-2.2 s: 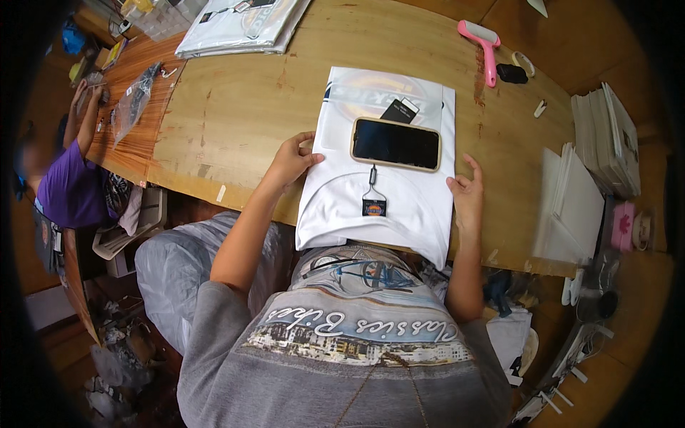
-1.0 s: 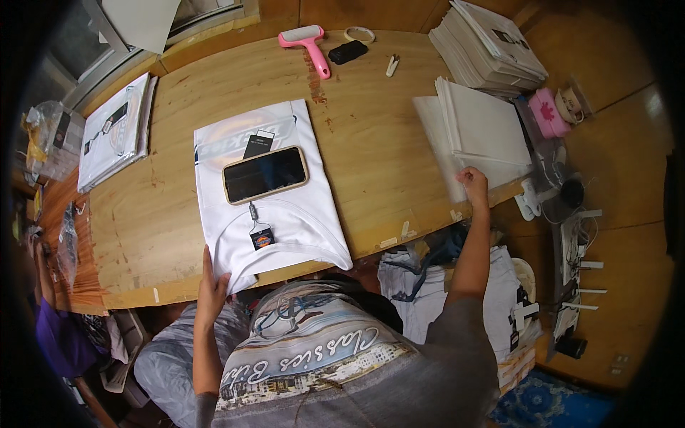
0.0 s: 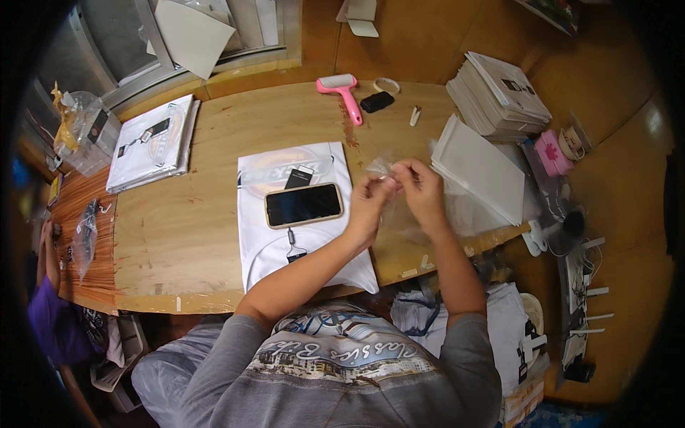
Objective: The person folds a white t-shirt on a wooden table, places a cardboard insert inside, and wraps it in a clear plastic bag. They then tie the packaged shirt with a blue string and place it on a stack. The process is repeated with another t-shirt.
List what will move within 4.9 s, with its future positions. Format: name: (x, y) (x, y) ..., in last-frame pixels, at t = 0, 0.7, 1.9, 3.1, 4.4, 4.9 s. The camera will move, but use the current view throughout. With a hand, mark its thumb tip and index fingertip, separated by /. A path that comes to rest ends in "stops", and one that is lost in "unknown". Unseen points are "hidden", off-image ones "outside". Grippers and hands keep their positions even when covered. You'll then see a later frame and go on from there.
clear plastic bag: (412, 209) (228, 156) (208, 80) (201, 85) (241, 75) (282, 101)
left hand: (388, 181)/(386, 175) (212, 73)/(221, 31) (178, 38)/(214, 12) (182, 34)/(191, 18) (156, 65)/(155, 55) (241, 148)/(241, 147)
right hand: (398, 169)/(399, 171) (257, 67)/(234, 8) (284, 104)/(251, 99) (197, 130)/(214, 109) (340, 42)/(330, 36) (340, 126)/(343, 126)

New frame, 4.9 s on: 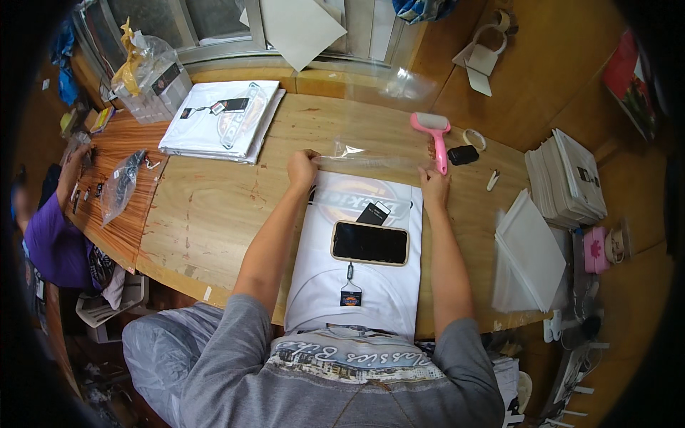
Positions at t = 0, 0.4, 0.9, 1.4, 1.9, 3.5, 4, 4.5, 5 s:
folded white t-shirt with tags: (358, 255) (358, 255) (358, 255) (358, 255) (358, 255) (332, 266) (351, 261) (379, 172) (365, 204)
clear plastic bag: (372, 123) (375, 151) (378, 167) (371, 185) (370, 184) (334, 273) (353, 268) (381, 190) (360, 216)
black smartphone in beige case: (370, 244) (370, 244) (370, 244) (368, 247) (471, 248) stops
left hand: (316, 158)/(316, 156) (313, 168)/(311, 164) (310, 193)/(311, 191) (307, 220)/(306, 218) (307, 219)/(306, 218) (350, 242)/(359, 227) (358, 189)/(365, 172) (279, 148)/(294, 148) (298, 263)/(293, 248)
right hand: (422, 169)/(425, 170) (420, 179)/(425, 174) (425, 208)/(429, 205) (385, 268)/(383, 235) (446, 246)/(453, 233) (430, 324)/(431, 308) (427, 267)/(429, 246) (475, 207)/(478, 202) (346, 276)/(345, 268)

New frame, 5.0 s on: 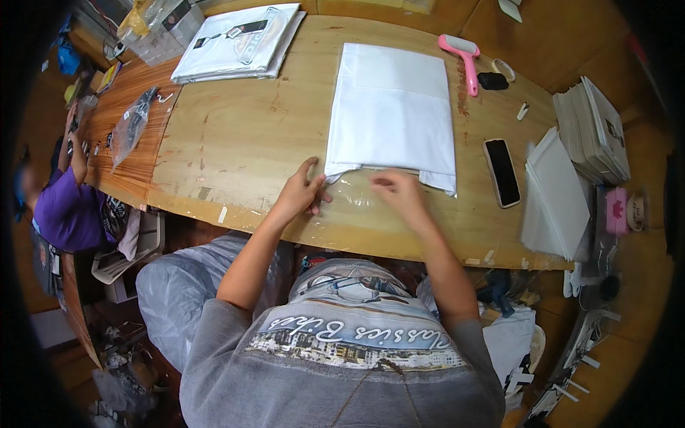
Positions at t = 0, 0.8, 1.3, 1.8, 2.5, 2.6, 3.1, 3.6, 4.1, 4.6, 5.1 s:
folded white t-shirt with tags: (392, 113) (392, 113) (392, 113) (392, 113) (392, 113) (393, 114) (394, 115) (389, 116) (394, 115) (395, 115) (411, 123)
clear plastic bag: (390, 124) (392, 122) (394, 124) (396, 123) (397, 125) (395, 123) (395, 116) (390, 116) (394, 115) (395, 115) (411, 123)
left hand: (322, 175)/(316, 161) (324, 180)/(318, 157) (323, 185)/(319, 162) (324, 185)/(318, 164) (314, 193)/(328, 183) (315, 195)/(328, 184) (322, 185)/(321, 179) (322, 147)/(317, 149) (317, 149)/(306, 141) (326, 168)/(343, 143) (294, 105)/(293, 114)
right hand: (375, 188)/(373, 180) (323, 204)/(330, 199) (345, 206)/(350, 198) (351, 217)/(354, 214) (467, 209)/(455, 190) (457, 201)/(444, 190) (454, 191)/(453, 189) (454, 155)/(453, 160) (463, 162)/(464, 157) (414, 186)/(437, 154) (500, 157)/(515, 144)

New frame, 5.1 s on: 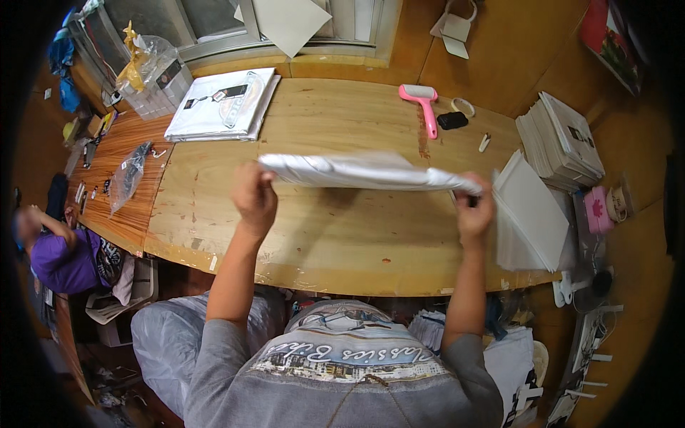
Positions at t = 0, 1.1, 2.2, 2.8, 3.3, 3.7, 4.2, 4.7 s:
folded white t-shirt with tags: (364, 173) (359, 228) (247, 131) (342, 168) (299, 209) (242, 135) (226, 110) (217, 115)
clear plastic bag: (364, 173) (359, 228) (247, 131) (342, 168) (299, 209) (242, 135) (226, 110) (217, 115)
bundle of bagged white t-shirts: (223, 104) (223, 104) (223, 104) (229, 109) (226, 109) (201, 75) (179, 196) (212, 174)
left hand: (267, 166)/(267, 173) (357, 193)/(352, 173) (189, 150)/(176, 150) (213, 125)/(215, 132) (216, 115)/(216, 121) (180, 66)/(181, 69) (143, 212)/(144, 207) (207, 168)/(210, 168)
right hand: (455, 190)/(466, 175) (371, 186)/(381, 169) (320, 104)/(320, 96) (407, 180)/(410, 167) (363, 206)/(362, 193) (292, 138)/(294, 128) (255, 112)/(267, 111) (244, 113)/(260, 102)

